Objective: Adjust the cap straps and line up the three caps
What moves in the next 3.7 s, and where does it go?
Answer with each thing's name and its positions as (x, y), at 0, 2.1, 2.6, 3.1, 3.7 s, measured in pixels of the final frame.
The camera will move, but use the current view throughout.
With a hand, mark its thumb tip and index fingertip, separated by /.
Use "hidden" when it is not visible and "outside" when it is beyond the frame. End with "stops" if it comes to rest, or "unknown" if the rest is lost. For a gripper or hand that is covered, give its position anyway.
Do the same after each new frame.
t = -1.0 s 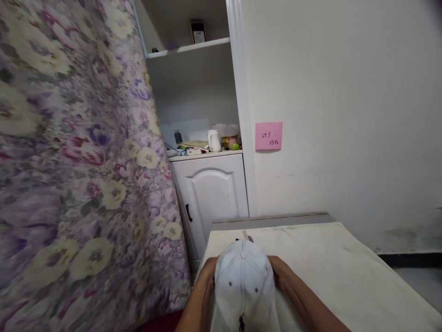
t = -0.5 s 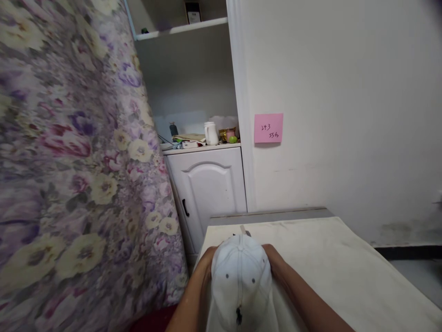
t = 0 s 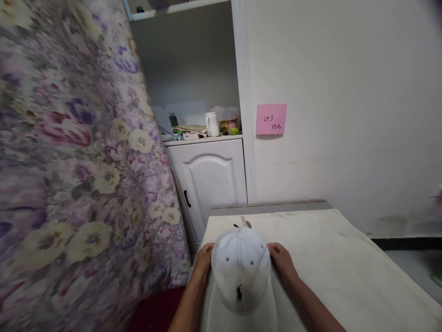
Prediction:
pale blue baseball cap with dark pony logo: (240, 279) (241, 293) (239, 291) stops
right hand: (264, 244)/(264, 248) (272, 307)/(273, 284) (261, 302)/(267, 274) (260, 318)/(269, 285) outside/(276, 319)

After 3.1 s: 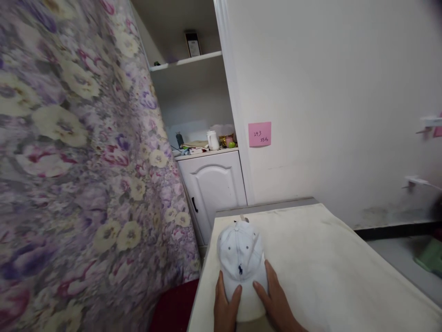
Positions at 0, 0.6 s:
left hand: (235, 284)/(221, 272) (251, 299)/(244, 276)
right hand: (258, 282)/(266, 262) (275, 303)/(271, 284)

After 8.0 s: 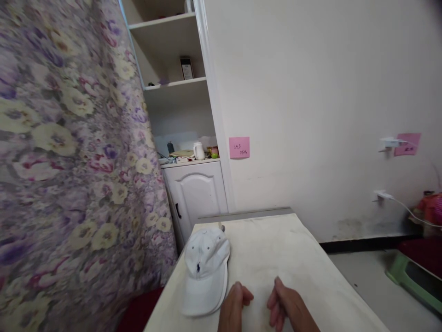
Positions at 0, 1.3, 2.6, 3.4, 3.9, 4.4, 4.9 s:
pale blue baseball cap with dark pony logo: (205, 267) (205, 267) (207, 270) (235, 244) (276, 302) (290, 311) (287, 317)
left hand: (231, 280)/(249, 298) (230, 264)/(243, 300) (196, 323)/(196, 315) (233, 275)/(224, 260) unknown
right hand: (275, 278)/(268, 311) (275, 256)/(271, 297) unknown

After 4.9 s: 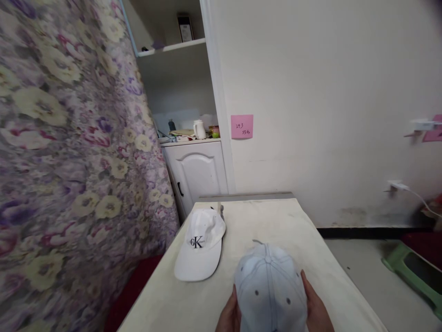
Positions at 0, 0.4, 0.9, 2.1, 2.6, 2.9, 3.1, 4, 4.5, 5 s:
pale blue baseball cap with dark pony logo: (271, 291) (269, 294) (278, 272) (267, 324) (272, 325) (274, 325) (279, 315) (279, 314) (285, 315) (289, 312)
left hand: (235, 286)/(250, 278) (225, 281)/(244, 271) (231, 236)/(243, 234) unknown
right hand: (300, 271)/(277, 269) (303, 271)/(274, 262) (313, 243)/(298, 237) outside (283, 286)/(286, 289) (285, 291)/(282, 276) (288, 277)/(282, 268) (288, 306)/(287, 304) (298, 285)/(298, 295) (306, 284)/(303, 303)

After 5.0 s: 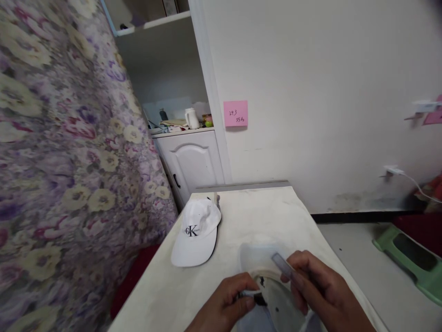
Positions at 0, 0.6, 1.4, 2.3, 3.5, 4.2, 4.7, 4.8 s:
left hand: (259, 301)/(267, 302) (258, 299)/(256, 304) (255, 294)/(249, 300) (257, 291)/(249, 299) (261, 295)/(253, 302) (263, 290)/(253, 298) (265, 294)/(252, 299) (265, 295)/(252, 298)
right hand: (289, 269)/(287, 286) (264, 281)/(270, 295) (262, 289)/(266, 299) (257, 291)/(262, 294) (263, 298)/(267, 299) (260, 292)/(265, 294) stops

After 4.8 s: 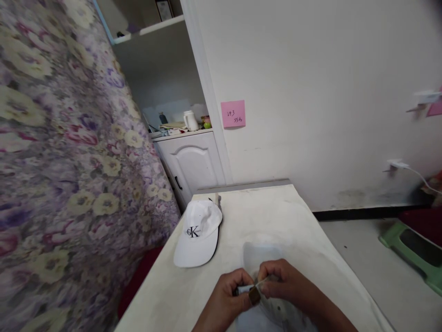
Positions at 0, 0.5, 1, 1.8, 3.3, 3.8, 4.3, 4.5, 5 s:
left hand: (264, 295)/(251, 298) (266, 296)/(254, 300) (266, 297)/(257, 303) (263, 298)/(256, 302) (265, 307)/(257, 312) (267, 308)/(260, 314) (267, 301)/(258, 312) (266, 302)/(259, 312) (262, 297)/(262, 313)
right hand: (259, 294)/(264, 294) (262, 297)/(266, 295) (264, 298)/(265, 293) (263, 294)/(265, 291) (273, 308)/(273, 310) (272, 312)/(271, 313) (270, 309)/(271, 308) (273, 308)/(273, 308) (271, 310)/(275, 307)

